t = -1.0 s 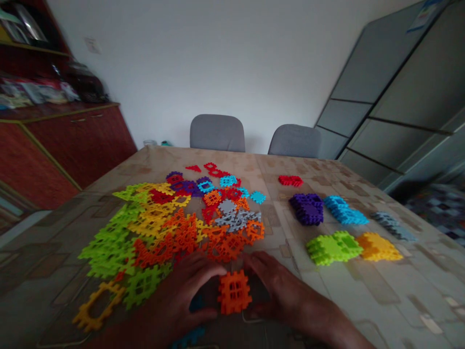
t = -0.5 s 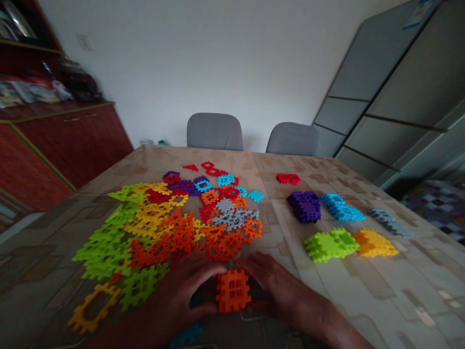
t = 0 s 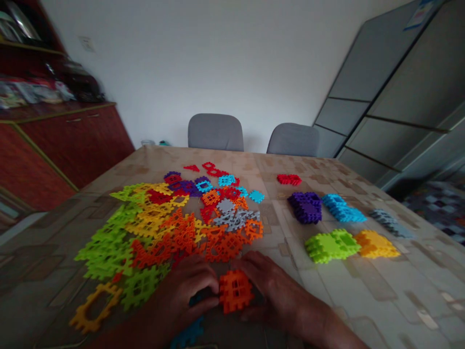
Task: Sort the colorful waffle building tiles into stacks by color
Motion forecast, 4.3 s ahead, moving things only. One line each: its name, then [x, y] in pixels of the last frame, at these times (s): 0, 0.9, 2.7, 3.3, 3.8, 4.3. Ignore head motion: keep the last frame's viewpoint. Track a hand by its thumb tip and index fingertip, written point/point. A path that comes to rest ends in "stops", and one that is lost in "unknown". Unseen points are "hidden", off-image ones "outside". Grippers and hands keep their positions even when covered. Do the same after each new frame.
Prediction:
stack of orange window tiles: [235, 291] [233, 291] [318, 176] [309, 180] stops
left hand: [224, 296]/[215, 298] [216, 308]/[210, 290] [317, 171]/[317, 163] [290, 171]/[290, 164] [279, 175]/[280, 168] [271, 177]/[273, 169]
right hand: [241, 331]/[228, 270] [238, 330]/[226, 260] [318, 182]/[315, 179] [306, 182]/[305, 179] [310, 173]/[310, 170] [302, 173]/[305, 171]

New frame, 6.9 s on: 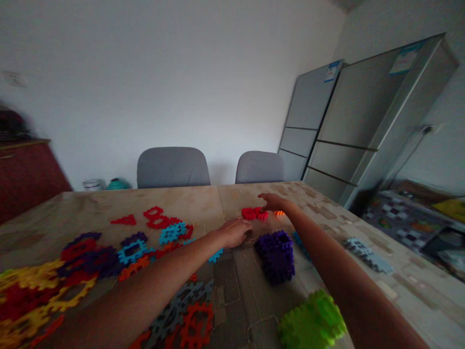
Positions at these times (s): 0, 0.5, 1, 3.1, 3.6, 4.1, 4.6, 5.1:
orange open frame tile: [196, 324] [196, 324] [196, 324] [196, 324] [196, 324] [196, 324] [195, 333] [194, 343]
left hand: [255, 240]/[257, 233] [223, 250]/[235, 246] [201, 262]/[215, 255] unknown

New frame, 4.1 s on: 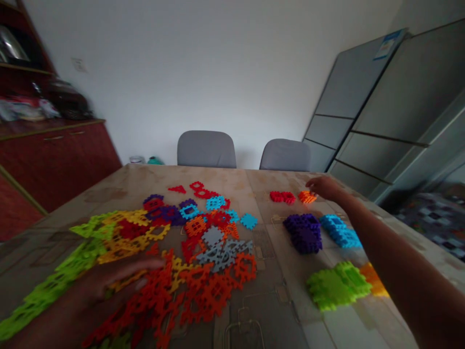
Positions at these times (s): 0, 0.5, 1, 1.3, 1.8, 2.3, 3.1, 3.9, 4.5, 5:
orange open frame tile: [244, 268] [243, 272] [242, 276] [246, 302] [245, 309] [242, 329] [242, 332] [257, 325] [256, 305] [245, 284]
orange window tile: hidden hidden hidden [216, 297] [216, 297] [216, 297] [212, 306] outside outside outside
orange triangle tile: hidden hidden [196, 307] [201, 326] outside outside stops
right hand: [302, 189]/[302, 188] [245, 283]/[231, 262] [253, 316]/[232, 284] [246, 312]/[233, 288] [246, 329]/[231, 281] [249, 321]/[232, 304] outside/[238, 318] outside/[253, 304] [269, 325]/[257, 303] [260, 296]/[249, 270]

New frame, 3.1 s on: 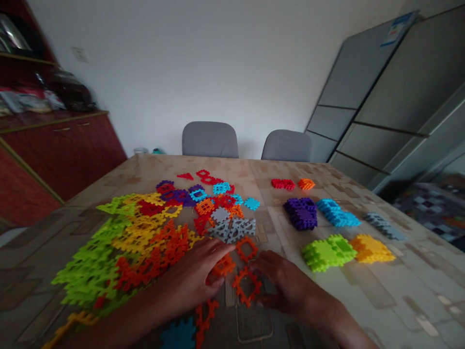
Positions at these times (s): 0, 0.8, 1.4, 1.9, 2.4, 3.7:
orange open frame tile: [247, 286] [259, 282] [259, 267] [250, 252] [247, 245] [259, 276]
orange window tile: [223, 266] [237, 305] [232, 305] [235, 308] [236, 309] [234, 313]
orange square frame tile: [246, 249] [246, 249] [246, 249] [246, 249] [244, 247] [256, 279]
left hand: [215, 274]/[236, 247] [221, 289]/[248, 284] [213, 310]/[248, 290] [223, 314]/[246, 305] [226, 320]/[245, 305] [215, 206]/[216, 197]
right hand: [259, 304]/[244, 275] [269, 299]/[256, 267] [269, 280]/[259, 264] [262, 260]/[253, 240] [245, 256]/[246, 228] [263, 268]/[257, 245]

